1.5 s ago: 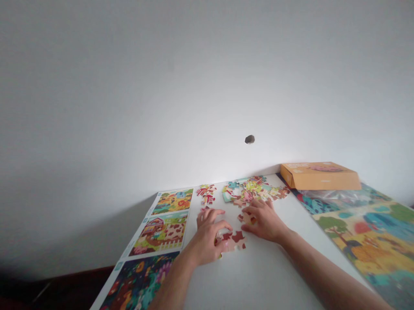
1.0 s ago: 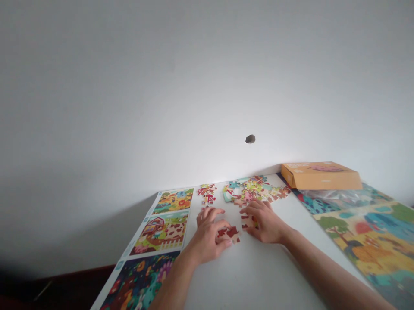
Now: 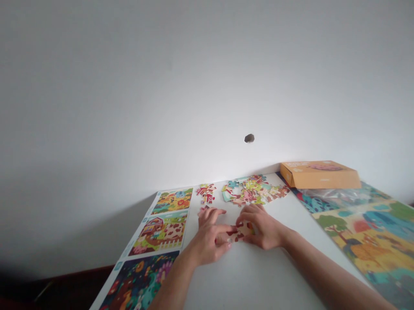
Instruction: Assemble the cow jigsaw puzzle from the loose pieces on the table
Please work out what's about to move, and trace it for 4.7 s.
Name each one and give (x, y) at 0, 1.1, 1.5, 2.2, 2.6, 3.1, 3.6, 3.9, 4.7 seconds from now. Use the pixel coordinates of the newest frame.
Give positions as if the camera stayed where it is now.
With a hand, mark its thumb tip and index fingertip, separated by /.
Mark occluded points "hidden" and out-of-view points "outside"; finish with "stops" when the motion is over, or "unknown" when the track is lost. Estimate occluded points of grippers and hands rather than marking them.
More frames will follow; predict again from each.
cow-spotted puzzle piece with yellow edge: (245, 230) (244, 230) (254, 210) (243, 215) (236, 221) (234, 219) (245, 233) stops
left hand: (227, 247)/(236, 232) (221, 233)/(225, 230) (222, 238)/(226, 234) (229, 233)/(231, 224) (228, 226)/(227, 227) (225, 221)/(226, 218) (227, 234)/(233, 232) (227, 235)/(234, 233) (228, 235)/(234, 237)
right hand: (246, 238)/(239, 227) (242, 243)/(240, 226) (249, 213)/(252, 206) (245, 210)/(245, 208) (238, 218)/(245, 215) (238, 217)/(243, 214) (250, 226)/(252, 227) (250, 229)/(245, 224) (245, 251)/(240, 233)

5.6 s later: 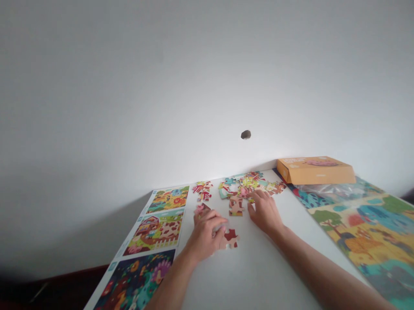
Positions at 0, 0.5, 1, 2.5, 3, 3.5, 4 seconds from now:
cow-spotted puzzle piece with yellow edge: (236, 207) (234, 208) (231, 208) (213, 208) (212, 209) (212, 209) hidden
cow-spotted puzzle piece with green corner: (207, 187) (207, 187) (207, 187) (210, 190) (211, 191) (220, 192) (242, 230)
left hand: (221, 226)/(228, 225) (203, 216)/(200, 204) (203, 216)/(207, 207) (212, 216)/(212, 215) (211, 216)/(211, 215) (212, 217)/(211, 215) (219, 229)/(226, 225)
right hand: (251, 203)/(246, 197) (242, 217)/(234, 217) (242, 220)/(232, 213) (213, 193)/(212, 190) (209, 195)/(209, 188) (226, 190)/(222, 183) (245, 219)/(247, 220)

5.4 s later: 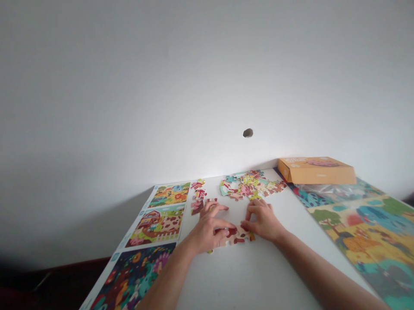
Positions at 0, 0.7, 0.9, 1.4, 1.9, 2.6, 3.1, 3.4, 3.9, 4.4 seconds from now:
left hand: (223, 231)/(235, 230) (215, 215)/(223, 216) (223, 228)/(228, 227) (224, 230)/(230, 229) (224, 231)/(230, 228) (223, 230)/(230, 229) (223, 230)/(230, 229) (222, 229)/(229, 228) (217, 223)/(224, 226) (220, 231)/(222, 230)
right hand: (243, 223)/(247, 222) (240, 248)/(235, 230) (240, 247)/(234, 226) (237, 246)/(235, 227) (238, 246)/(235, 228) (238, 246)/(236, 229) (238, 244)/(235, 229) (238, 245)/(235, 229) (242, 245)/(240, 228) (241, 246)/(239, 227)

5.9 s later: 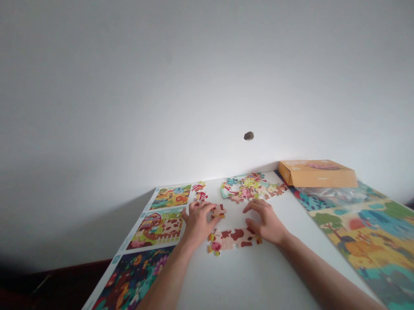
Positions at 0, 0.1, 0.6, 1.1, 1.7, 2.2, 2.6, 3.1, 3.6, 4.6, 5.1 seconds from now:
cow-spotted puzzle piece with yellow edge: (219, 210) (218, 210) (209, 210) (220, 209) (217, 204) hidden hidden hidden hidden (224, 204) (222, 205)
green patterned puzzle piece: hidden hidden hidden (248, 200) (232, 206) (230, 214) (230, 214) (230, 214) (228, 213) (218, 216) (220, 215)
left hand: (217, 218)/(217, 207) (217, 217)/(217, 204) (205, 208)/(204, 205) (212, 218)/(218, 203) (213, 211)/(220, 210) (228, 234)/(234, 223) (233, 238)/(237, 231) (221, 217)/(224, 209) (215, 212)/(216, 205) (215, 210)/(218, 203) (213, 213)/(216, 199)
right hand: (250, 221)/(245, 214) (250, 218)/(246, 213) (253, 216)/(248, 210) (253, 211)/(251, 198) (240, 209)/(232, 202) (255, 196)/(254, 190) (251, 200)/(246, 189) (239, 217)/(229, 210) (236, 216)/(232, 206) (236, 218)/(230, 200) (239, 214)/(229, 201)

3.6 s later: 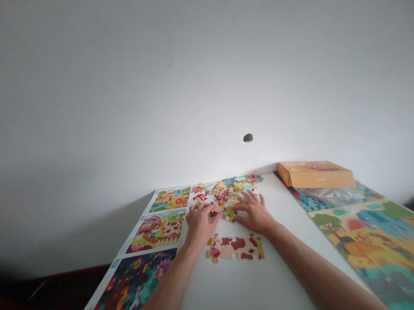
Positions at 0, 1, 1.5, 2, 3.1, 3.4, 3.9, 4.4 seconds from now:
cow-spotted puzzle piece with yellow edge: hidden (224, 206) (222, 207) (223, 207) (236, 208) (238, 209) (241, 210) (244, 210)
cow-spotted puzzle piece with green corner: (253, 247) (253, 247) (253, 247) (253, 247) (249, 247) (245, 245) (242, 245) (239, 241)
green patterned puzzle piece: (228, 214) (219, 217) stops
left hand: (215, 214)/(216, 207) (215, 212)/(218, 204) (214, 215)/(216, 201) (215, 216)/(219, 207) (225, 246)/(232, 239) (222, 244)/(225, 242) (227, 249)/(233, 237) (223, 245)/(228, 237)
right hand: (236, 218)/(233, 208) (236, 220)/(231, 201) (239, 215)/(229, 203) (233, 222)/(228, 214) (245, 217)/(237, 200) (246, 218)/(237, 202) (247, 217)/(238, 206) (246, 206)/(243, 204)

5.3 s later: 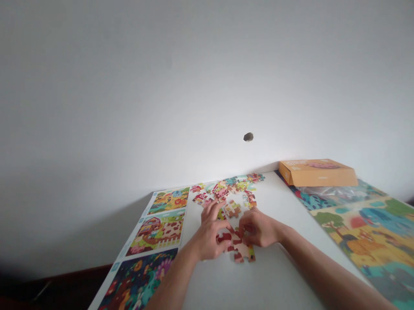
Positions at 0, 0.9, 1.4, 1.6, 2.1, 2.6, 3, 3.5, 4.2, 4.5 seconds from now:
cow-spotted puzzle piece with yellow edge: (244, 252) (242, 263) (243, 264) (243, 263) (243, 263) (243, 265) (245, 266) (255, 262) stops
cow-spotted puzzle piece with green corner: (239, 237) (240, 241) (240, 242) (240, 242) (241, 242) hidden hidden hidden (248, 242) (248, 242)
left hand: (225, 244)/(231, 235) (229, 245)/(229, 238) (230, 249)/(229, 237) (230, 249)/(229, 237) (230, 250)/(230, 236) (222, 239)/(231, 236) (220, 240)/(231, 236) (217, 228)/(226, 223) (212, 216)/(212, 205) (215, 215)/(216, 211)
right hand: (249, 242)/(244, 240) (245, 252)/(242, 244) (244, 246)/(245, 239) (244, 246)/(245, 239) (242, 248)/(245, 241) (241, 253)/(233, 253) (237, 264)/(236, 258) (238, 258)/(229, 243) (235, 224)/(232, 212) (233, 218)/(236, 214)

